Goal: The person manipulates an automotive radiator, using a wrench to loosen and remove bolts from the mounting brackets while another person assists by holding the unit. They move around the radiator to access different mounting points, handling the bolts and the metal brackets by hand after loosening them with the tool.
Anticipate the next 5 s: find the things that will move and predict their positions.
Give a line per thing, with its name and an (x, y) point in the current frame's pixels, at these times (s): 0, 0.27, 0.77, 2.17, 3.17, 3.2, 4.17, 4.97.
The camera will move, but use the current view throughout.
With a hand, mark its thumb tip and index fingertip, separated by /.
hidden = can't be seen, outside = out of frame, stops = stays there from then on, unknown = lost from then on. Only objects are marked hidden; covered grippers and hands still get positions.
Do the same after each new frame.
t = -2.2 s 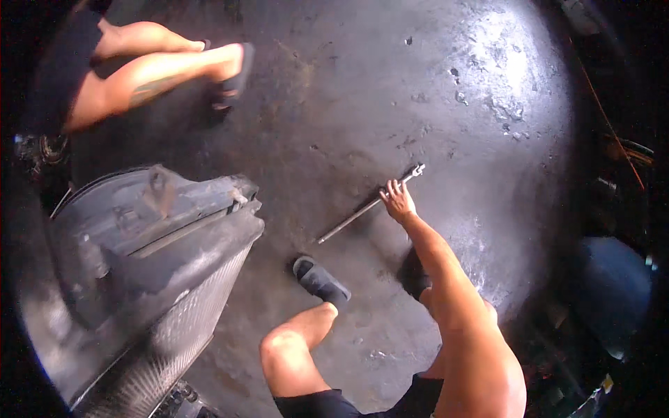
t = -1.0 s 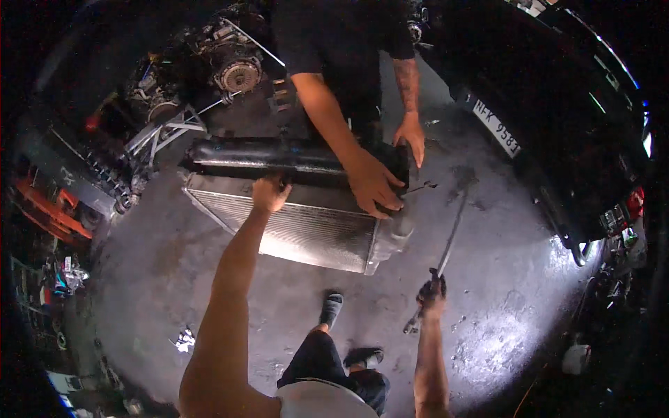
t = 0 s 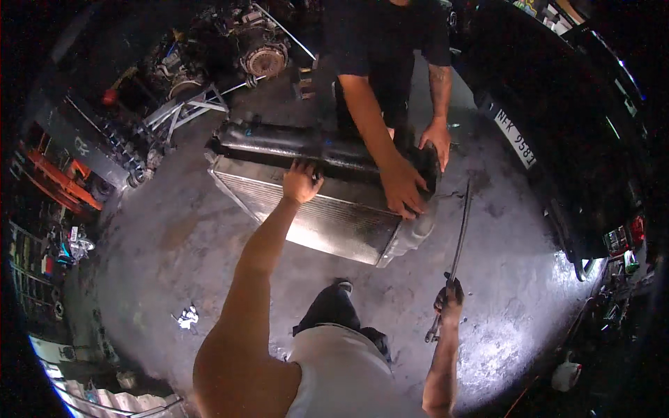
long steel breaker bar: (457, 261) (454, 272) (450, 287) (436, 266) (480, 307) (484, 308) (460, 252) (378, 375)
radiator and intercooler assembly: (322, 188) (321, 186) (334, 191) (334, 178) (334, 183) (332, 183) (325, 184) (344, 189)
small steel wrench: (447, 195) (447, 195) (447, 195) (423, 189) (419, 195) (419, 193) (403, 194) (410, 193)
left hand: (321, 172)/(314, 161) (319, 174)/(312, 164) (405, 200)/(400, 186) (409, 202)/(410, 184) (418, 205)/(415, 186) (419, 206)/(416, 187) (414, 210)/(413, 188) (400, 197)/(396, 188)
right hand: (450, 278)/(446, 271) (447, 284)/(444, 277) (440, 299)/(438, 294) (419, 281)/(422, 271) (477, 307)/(463, 313) (479, 308)/(467, 307) (449, 302)/(447, 295) (376, 383)/(372, 384)

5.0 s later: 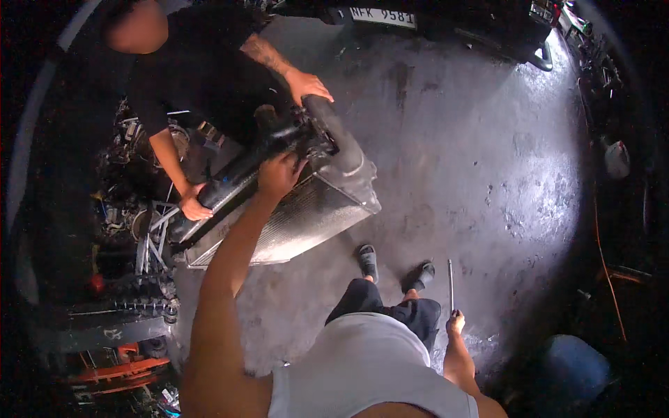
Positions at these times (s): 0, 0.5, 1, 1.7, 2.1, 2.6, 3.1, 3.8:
long steel breaker bar: (452, 300) (464, 284) (451, 269) (462, 294) (427, 206) (417, 159) (441, 129) (443, 142)
radiator and intercooler assembly: (277, 193) (287, 193) (288, 191) (291, 193) (280, 187) (280, 187) (280, 187) (273, 174)
small steel wrench: (305, 155) (314, 173) (321, 135) (314, 183) (405, 218) (414, 171) (312, 183) (304, 166)
left hand: (305, 163)/(297, 160) (314, 171)/(309, 167) (312, 145)/(308, 142) (304, 180)/(296, 180) (391, 208)/(387, 211) (399, 166)/(393, 167) (308, 186)/(306, 184) (302, 167)/(283, 164)
right hand: (455, 308)/(453, 311) (466, 290)/(464, 293) (455, 276)/(452, 279) (460, 297)/(461, 298) (433, 222)/(428, 219) (426, 169)/(427, 171) (446, 135)/(448, 134) (448, 148)/(451, 147)

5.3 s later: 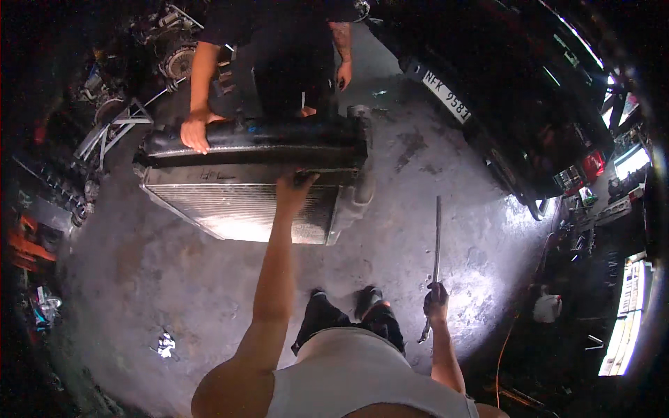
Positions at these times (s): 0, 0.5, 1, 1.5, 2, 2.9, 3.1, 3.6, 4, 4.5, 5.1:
long steel breaker bar: (436, 269) (408, 250) (394, 257) (403, 266) (420, 267) (417, 198) (426, 189) (421, 180) (428, 180) (440, 178) (404, 132)
radiator and intercooler assembly: (259, 172) (280, 168) (303, 162) (317, 158) (314, 162) (296, 165) (302, 166) (284, 179) (287, 174) (277, 171) (266, 169)
small steel wrench: (328, 170) (311, 183) (314, 195) (281, 195) (305, 213) (321, 210) (326, 210) (338, 208) (347, 207) (320, 216) (342, 185)
left hand: (312, 173)/(305, 165) (299, 175)/(293, 177) (332, 187)/(325, 179) (335, 184)/(335, 176) (323, 202)/(315, 206) (347, 179)/(339, 187) (349, 175)/(342, 178) (350, 186)/(341, 179) (365, 183)/(357, 176) (370, 217)/(363, 229) (351, 162)/(344, 201)
right hand: (436, 281)/(428, 286) (411, 258)/(409, 261) (406, 265)/(405, 265) (409, 271)/(411, 273) (424, 273)/(426, 274) (424, 204)/(425, 203) (430, 192)/(432, 194) (426, 180)/(428, 181) (431, 182)/(433, 182) (444, 180)/(444, 179) (430, 144)/(430, 147)

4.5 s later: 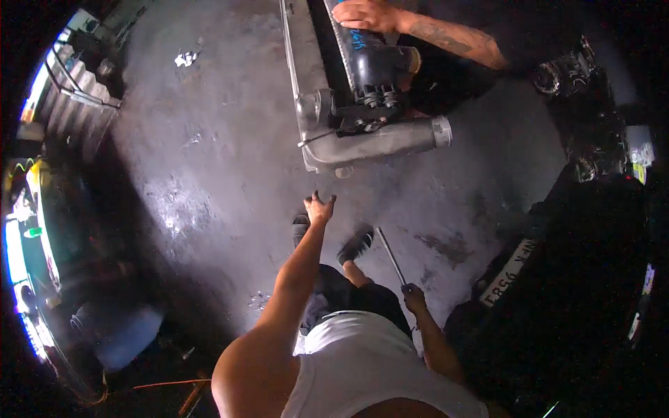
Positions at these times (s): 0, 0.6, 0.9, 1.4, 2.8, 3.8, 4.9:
long steel breaker bar: (402, 280) (431, 197) (387, 196) (435, 169) (396, 184) (432, 175) (416, 229)
radiator and intercooler assembly: (350, 78) (346, 65) (345, 66) (342, 67) (341, 67) (344, 64) (334, 67)
small steel wrench: (317, 137) (343, 137) (345, 137) (348, 135) hidden (356, 137) (346, 132)
left hand: (330, 194)/(317, 190) (365, 132)/(311, 132) unknown
right hand: (400, 285)/(403, 286) (424, 238)/(422, 241) (400, 226)/(401, 233) (420, 223)/(417, 237) (422, 211)/(430, 228) (443, 218)/(438, 236) (427, 257)/(425, 269)

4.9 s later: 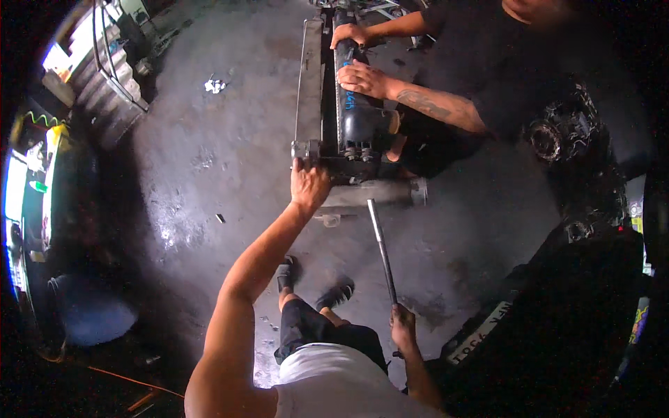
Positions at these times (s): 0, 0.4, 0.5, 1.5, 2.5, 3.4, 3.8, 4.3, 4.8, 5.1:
long steel breaker bar: (388, 276) (390, 280) (393, 280) (404, 278) (417, 228) (464, 226) (463, 223) (389, 234) (425, 220) (393, 236)
radiator and intercooler assembly: (337, 117) (344, 116) (346, 116) (348, 110) (333, 121) (327, 124) (329, 126) (325, 123) (329, 126) (333, 120)
left hand: (336, 175)/(326, 163) (353, 179)/(341, 169) (355, 176)/(344, 166) (352, 171)/(322, 159) (364, 180)/(310, 191) (366, 179)/(309, 190) (367, 176)/(310, 189) (366, 180)/(310, 191) stops
right hand: (395, 304)/(392, 315) (395, 305)/(393, 317) (397, 306)/(395, 317) (408, 300)/(408, 306) (414, 276)/(410, 292) (431, 271)/(415, 284) (437, 273)/(417, 286) (401, 271)/(399, 291) (416, 270)/(409, 290) (410, 267)/(406, 289)

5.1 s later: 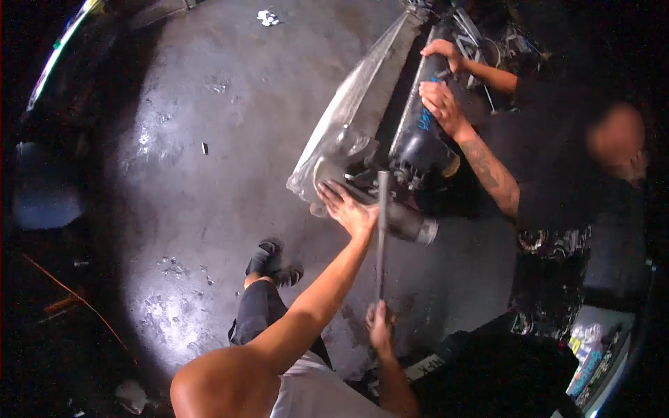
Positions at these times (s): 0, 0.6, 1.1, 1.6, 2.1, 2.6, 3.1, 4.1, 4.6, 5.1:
long steel breaker bar: (382, 261) (404, 274) (397, 252) (385, 257) (408, 272) (368, 257) (288, 233) (280, 152) (280, 148) (250, 172)
radiator and intercooler assembly: (385, 120) (379, 122) (377, 121) (377, 117) (420, 107) (410, 101) (384, 101) (378, 92) (376, 95) (375, 101)
small steel wrench: hidden (362, 186) (365, 185) (370, 184) (376, 183) (358, 179) (343, 176) (351, 174) (345, 177) (342, 181)
left hand: (386, 195)/(327, 179) (388, 194)/(326, 190) (385, 194)/(324, 192) (388, 197)/(325, 192) (381, 185)/(394, 141) (432, 187)/(456, 198) (358, 167)/(364, 180) (352, 157)/(370, 203) (357, 152)/(371, 204) (354, 188)/(359, 195)
right hand: (385, 299)/(371, 316) (400, 299)/(391, 309) (403, 289)/(398, 308) (393, 288)/(394, 307) (390, 292)/(375, 302) (336, 253)/(321, 255) (271, 198)/(262, 190) (259, 111)/(260, 113) (265, 116)/(263, 114) (247, 144)/(243, 139)

